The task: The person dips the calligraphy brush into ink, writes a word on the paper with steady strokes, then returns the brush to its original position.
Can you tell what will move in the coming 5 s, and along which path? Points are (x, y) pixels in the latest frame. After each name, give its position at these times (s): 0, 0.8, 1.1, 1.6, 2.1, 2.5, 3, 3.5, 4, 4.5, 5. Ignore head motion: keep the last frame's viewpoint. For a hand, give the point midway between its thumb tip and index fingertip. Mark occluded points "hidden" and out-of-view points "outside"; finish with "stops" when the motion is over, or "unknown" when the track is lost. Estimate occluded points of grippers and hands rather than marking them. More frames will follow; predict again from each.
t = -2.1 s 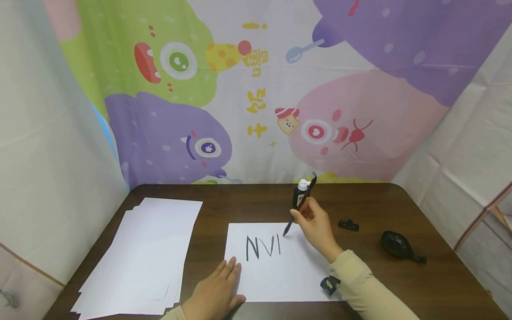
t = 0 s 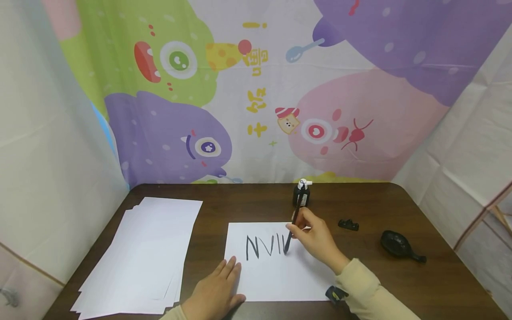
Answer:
black calligraphy brush: (294, 219) (301, 204) (302, 202) (302, 204) (301, 206) (301, 207) (298, 210) (292, 215) (288, 217) (302, 206) (313, 196)
right hand: (288, 223) (293, 209) (293, 206) (294, 207) (294, 209) (293, 210) (291, 215) (288, 219) (282, 221) (293, 209) (303, 200)

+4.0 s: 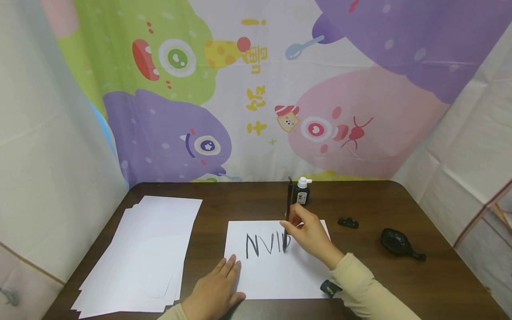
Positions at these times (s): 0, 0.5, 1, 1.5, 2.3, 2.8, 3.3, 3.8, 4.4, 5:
black calligraphy brush: (288, 215) (301, 204) (313, 195) (320, 190) (309, 202) (307, 204) (305, 205) (304, 206) (303, 207) (303, 210)
right hand: (282, 219) (292, 207) (302, 198) (308, 193) (299, 204) (297, 206) (296, 207) (295, 207) stops

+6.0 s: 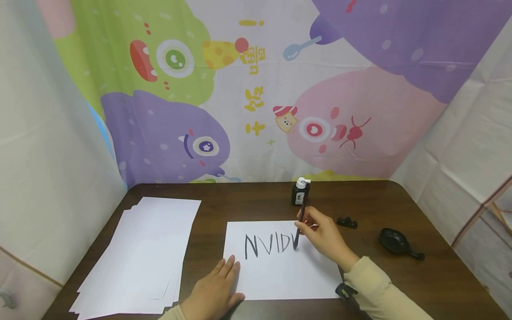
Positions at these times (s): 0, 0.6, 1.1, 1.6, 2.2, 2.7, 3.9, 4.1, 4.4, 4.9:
black calligraphy brush: (302, 217) (301, 220) (312, 206) (319, 200) (319, 203) (321, 203) (322, 205) (322, 206) (320, 208) (319, 210)
right hand: (292, 218) (292, 220) (300, 210) (307, 203) (306, 206) (309, 205) (308, 206) (307, 207) (306, 210) (306, 213)

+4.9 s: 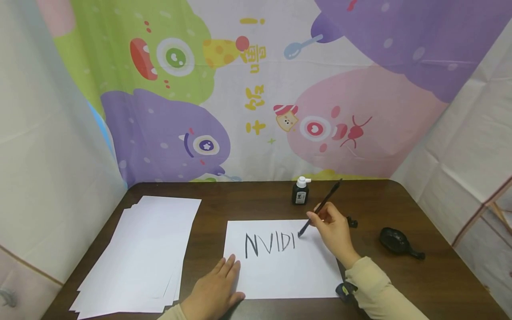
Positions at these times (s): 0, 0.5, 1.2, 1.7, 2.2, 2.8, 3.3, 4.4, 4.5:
black calligraphy brush: (319, 209) (318, 212) (318, 214) (330, 203) (329, 206) (329, 208) (330, 212) (329, 208) (325, 208)
right hand: (306, 212) (304, 215) (305, 217) (315, 204) (316, 206) (315, 209) (318, 215) (316, 210) (314, 209)

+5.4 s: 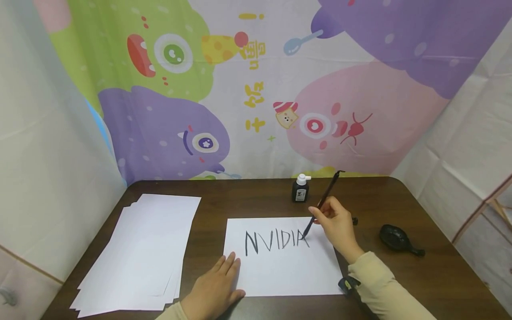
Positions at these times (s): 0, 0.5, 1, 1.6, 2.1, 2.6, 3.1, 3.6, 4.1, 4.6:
black calligraphy brush: (321, 205) (322, 206) (325, 204) (335, 197) (349, 182) (367, 166) (374, 160) (367, 168) (360, 183) (358, 198)
right hand: (309, 207) (311, 208) (313, 207) (323, 200) (336, 186) (351, 166) (358, 156) (357, 159) (351, 173) (348, 186)

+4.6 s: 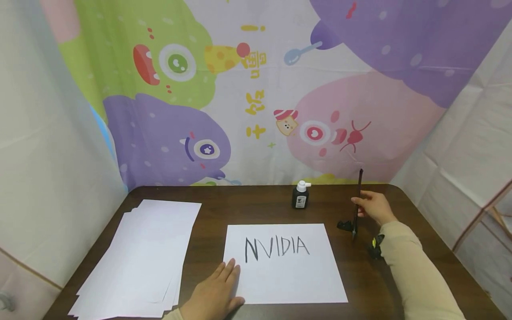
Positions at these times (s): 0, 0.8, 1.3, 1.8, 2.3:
black calligraphy brush: (358, 205) (354, 213) (352, 216) stops
right hand: (348, 193) (345, 202) stops

